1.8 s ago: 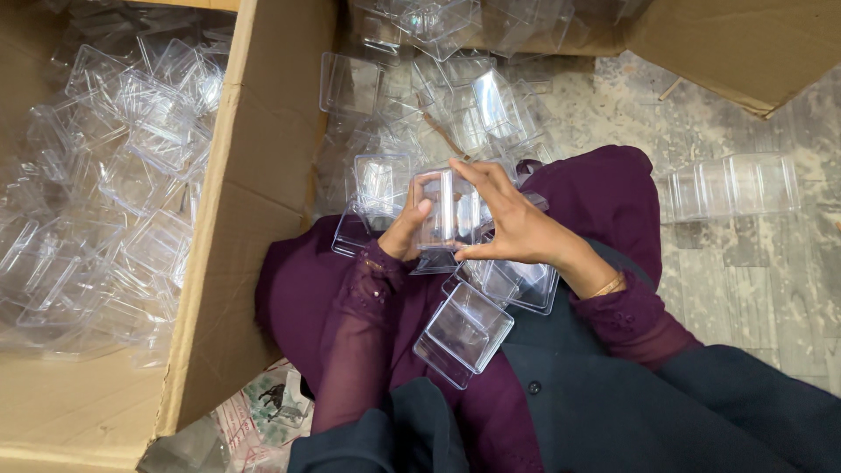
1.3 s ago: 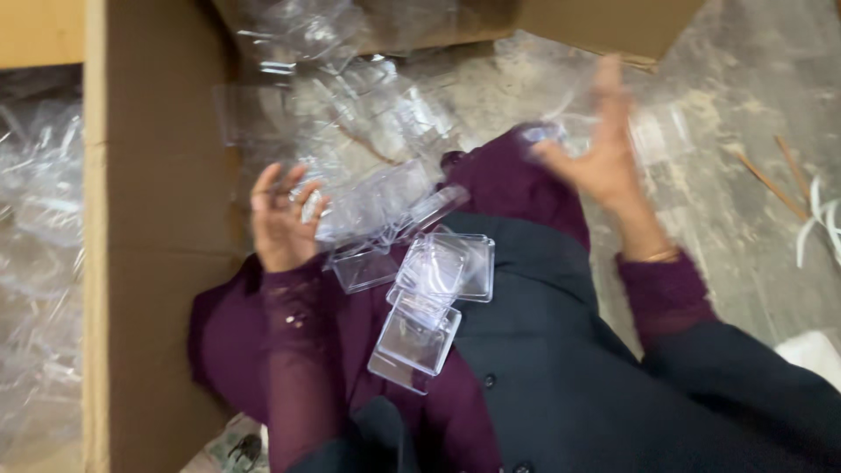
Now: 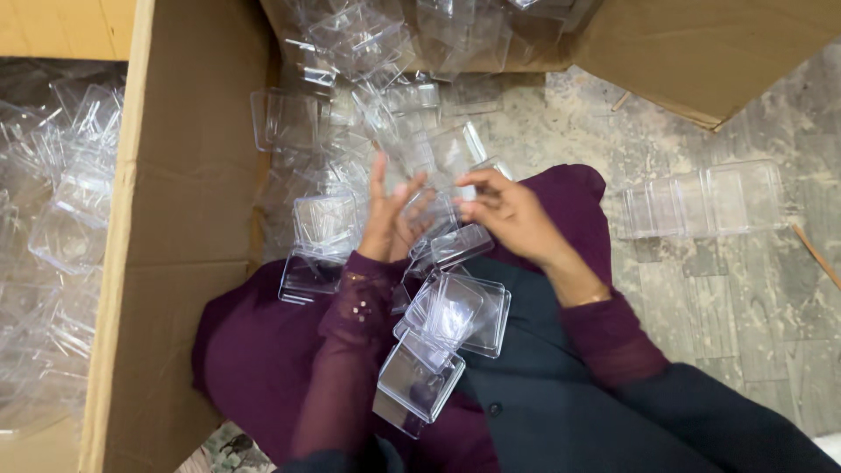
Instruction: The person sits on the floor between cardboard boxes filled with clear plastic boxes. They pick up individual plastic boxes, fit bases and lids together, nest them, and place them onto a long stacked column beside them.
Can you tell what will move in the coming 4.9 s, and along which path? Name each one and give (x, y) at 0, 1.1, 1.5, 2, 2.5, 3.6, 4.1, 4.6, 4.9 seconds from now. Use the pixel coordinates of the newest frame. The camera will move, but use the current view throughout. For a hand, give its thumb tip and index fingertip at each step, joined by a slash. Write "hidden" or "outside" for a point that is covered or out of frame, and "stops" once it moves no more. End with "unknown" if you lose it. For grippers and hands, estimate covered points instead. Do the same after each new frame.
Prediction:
clear plastic box base: (418, 197) (452, 249) (463, 252) (784, 195) (790, 199) stops
clear plastic lid: (457, 197) (487, 258) (485, 256) (808, 193) (802, 208) stops
clear plastic box base: hidden hidden hidden (367, 139) (374, 191) (434, 251) (460, 248) (463, 254) (561, 224)
clear plastic lid: hidden hidden hidden (451, 235) (453, 236) (469, 233) (488, 235) (485, 245) (583, 222)
left hand: (392, 187)/(385, 163) (440, 221)/(455, 198) (456, 225)/(466, 202) (409, 162)/(382, 117) (339, 171)/(362, 159) (394, 216)/(438, 201) (437, 211)/(466, 197) (451, 213)/(475, 203) (461, 183)/(463, 164)
right hand: (472, 203)/(470, 176) (479, 303)/(495, 190) (473, 310)/(489, 199) (748, 216)/(831, 176) (494, 279)/(494, 259) (488, 274)/(502, 234) (487, 303)/(504, 189) (480, 307)/(498, 196) (564, 261)/(616, 178)

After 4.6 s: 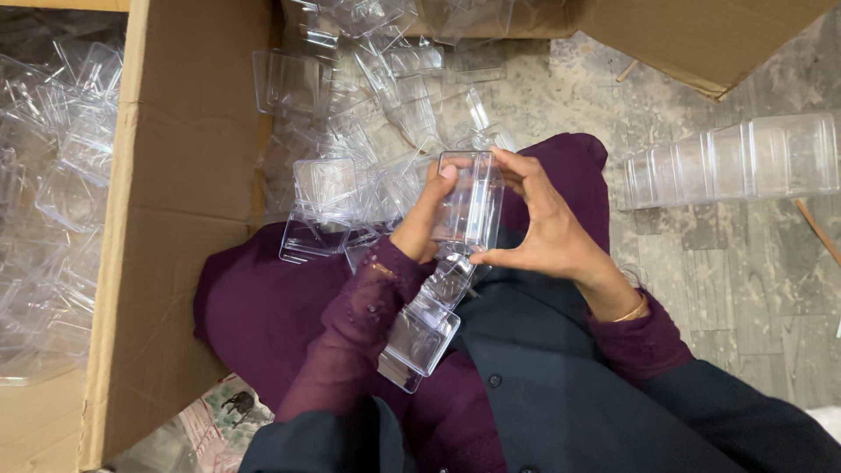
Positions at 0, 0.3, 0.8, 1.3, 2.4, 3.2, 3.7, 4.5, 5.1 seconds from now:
clear plastic box base: (459, 201) (556, 173) outside outside outside outside outside hidden hidden
clear plastic lid: (482, 201) (580, 175) outside outside outside hidden hidden hidden hidden
clear plastic box base: hidden hidden (378, 65) (344, 137) (455, 191) outside outside hidden hidden
clear plastic lid: hidden hidden hidden hidden (483, 192) outside outside hidden hidden
tall stack of clear plastic boxes: (727, 162) (727, 162) (727, 162) (727, 162) (727, 162) (727, 162) (727, 162) (783, 83) (746, 1)
clear plastic box base: hidden hidden hidden hidden hidden hidden hidden (270, 150) (249, 152)
left hand: (449, 167)/(473, 161) (460, 143)/(463, 125) (407, 72)/(387, 69) (326, 123)/(338, 105) (434, 156)/(470, 156) (510, 165)/(486, 171) (491, 179)/(475, 181) (275, 183)/(272, 185) (261, 188)/(258, 192)
right hand: (475, 260)/(495, 147) (560, 217)/(614, 130) (797, 175)/outside (544, 148)/(562, 119) (474, 249)/(495, 136) outside unknown

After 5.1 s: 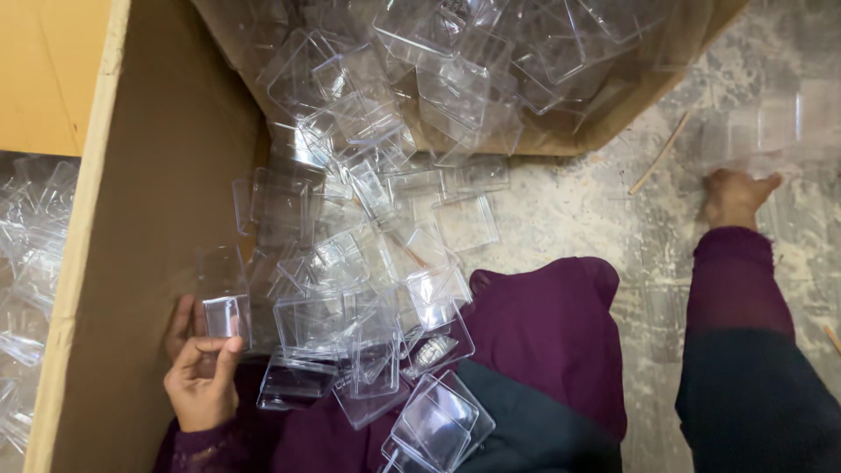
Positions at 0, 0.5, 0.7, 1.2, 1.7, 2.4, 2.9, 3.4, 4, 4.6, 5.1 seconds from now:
tall stack of clear plastic boxes: (769, 125) (784, 116) (784, 116) (784, 116) (784, 116) (784, 116) hidden hidden hidden hidden hidden
clear plastic box base: (223, 300) (221, 299) (232, 307) (238, 335) (335, 411) (338, 382) (332, 414) (337, 407) (636, 263) (630, 293) (630, 293)
clear plastic lid: hidden hidden hidden (427, 316) (404, 336) (340, 448) (362, 419) (364, 413) (648, 259) (641, 293) (641, 293)
clear plastic box base: hidden hidden hidden hidden hidden hidden hidden hidden hidden (323, 330) (309, 347)
left hand: (235, 341)/(232, 346) (245, 341)/(239, 341) (255, 345)/(248, 344) (260, 358)/(245, 341) (318, 388)/(330, 309) (301, 322)/(364, 307) (318, 326)/(378, 307) (323, 320)/(377, 305) (263, 317)/(309, 282) (297, 325)/(343, 293) (274, 343)/(301, 286)
right hand: (779, 154)/(747, 141) (684, 167)/(720, 156) (597, 209)/(605, 193) (437, 304)/(443, 273) (439, 320)/(435, 286) (376, 430)/(366, 344) (356, 445)/(342, 349) (354, 448)/(339, 351) (594, 254)/(671, 204) (524, 234)/(525, 228) (433, 235)/(455, 190)

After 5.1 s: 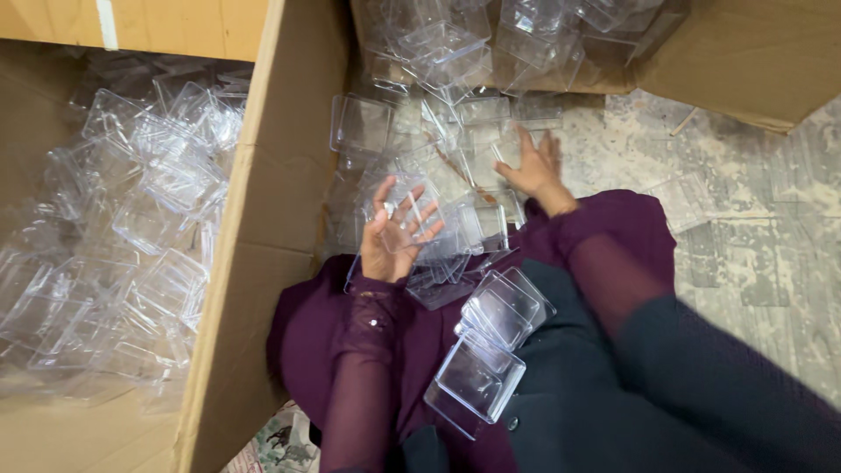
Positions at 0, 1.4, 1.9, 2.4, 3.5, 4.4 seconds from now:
clear plastic box base: (407, 214) (431, 238) (708, 158) (697, 189) (700, 200) (700, 200)
clear plastic lid: (506, 158) (455, 236) (727, 154) (713, 184) (713, 196) (713, 196)
clear plastic box base: hidden hidden hidden (441, 166) (409, 218) (402, 213)
left hand: (377, 212)/(391, 180) (410, 207)/(443, 203) (445, 180)/(445, 164) (453, 189)/(458, 172) (359, 205)/(396, 192) (363, 200)/(395, 186)
right hand: (492, 165)/(515, 124) (451, 284)/(443, 192) (664, 188)/(748, 125) (668, 211)/(716, 167) (494, 176)/(508, 128) (478, 176)/(482, 171)

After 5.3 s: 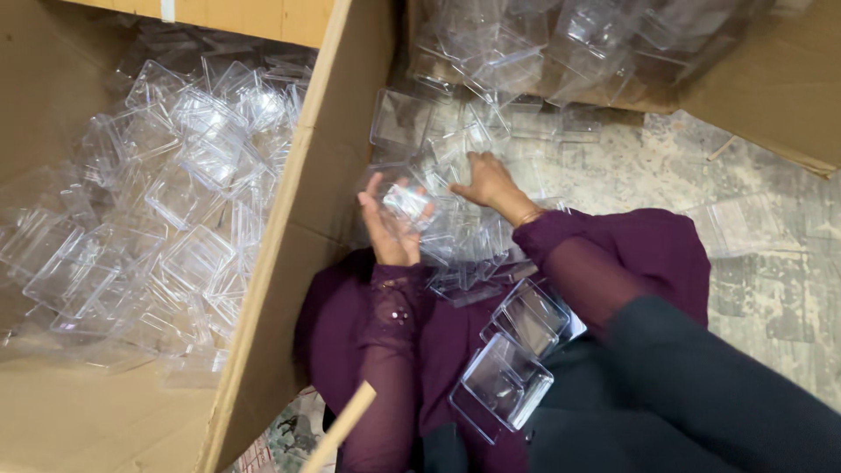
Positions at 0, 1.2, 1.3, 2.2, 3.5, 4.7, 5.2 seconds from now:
clear plastic box base: (398, 200) (461, 226) (461, 227) (589, 204) (771, 220) stops
clear plastic lid: (453, 158) (494, 220) (491, 226) (609, 202) (793, 218) stops
clear plastic box base: hidden hidden hidden (458, 144) (397, 204) (472, 237) (475, 237)
clear plastic lid: hidden hidden hidden hidden (553, 213) (510, 236) (500, 240)
left hand: (359, 199)/(378, 176) (438, 201)/(467, 193) (441, 203)/(470, 195) (469, 161)/(471, 154) (356, 201)/(400, 178) (448, 210)/(479, 206) (453, 214)/(482, 209)
right hand: (450, 187)/(467, 151) (497, 265)/(501, 166) (494, 274)/(494, 174) (578, 248)/(621, 160) (564, 219)/(565, 195) (500, 283)/(517, 181) (494, 290)/(501, 192)

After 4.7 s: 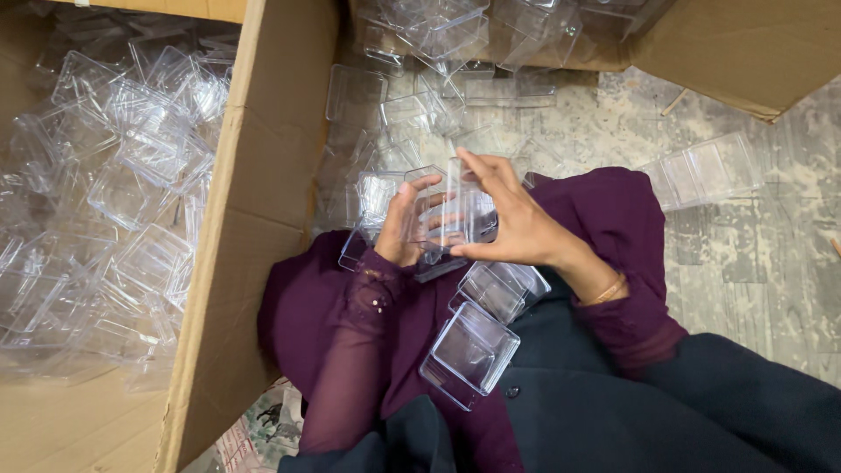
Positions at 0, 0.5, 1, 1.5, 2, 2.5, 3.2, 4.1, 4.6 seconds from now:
clear plastic box base: (431, 210) (432, 209) (452, 212) (765, 160) (743, 157) (759, 157) stops
clear plastic lid: (460, 204) (455, 209) (478, 211) (783, 156) (759, 153) (777, 151) stops
clear plastic box base: (356, 95) (356, 95) (356, 95) (373, 70) (345, 160) (339, 162) (343, 165) (380, 186) (393, 204)
clear plastic lid: hidden hidden hidden hidden hidden hidden hidden (509, 148) (438, 192)
left hand: (403, 185)/(437, 179) (408, 188)/(440, 181) (432, 186)/(459, 180) (382, 80)/(373, 88) (311, 159)/(322, 144) (322, 168)/(331, 149) (324, 167)/(335, 148) (340, 165)/(379, 148) (362, 176)/(415, 165)
right hand: (458, 252)/(464, 148) (453, 260)/(450, 161) (468, 257)/(475, 159) (725, 187)/(802, 134) (703, 175)/(777, 130) (715, 206)/(835, 194) (688, 206)/(806, 190) (516, 175)/(525, 114) (440, 232)/(461, 192)

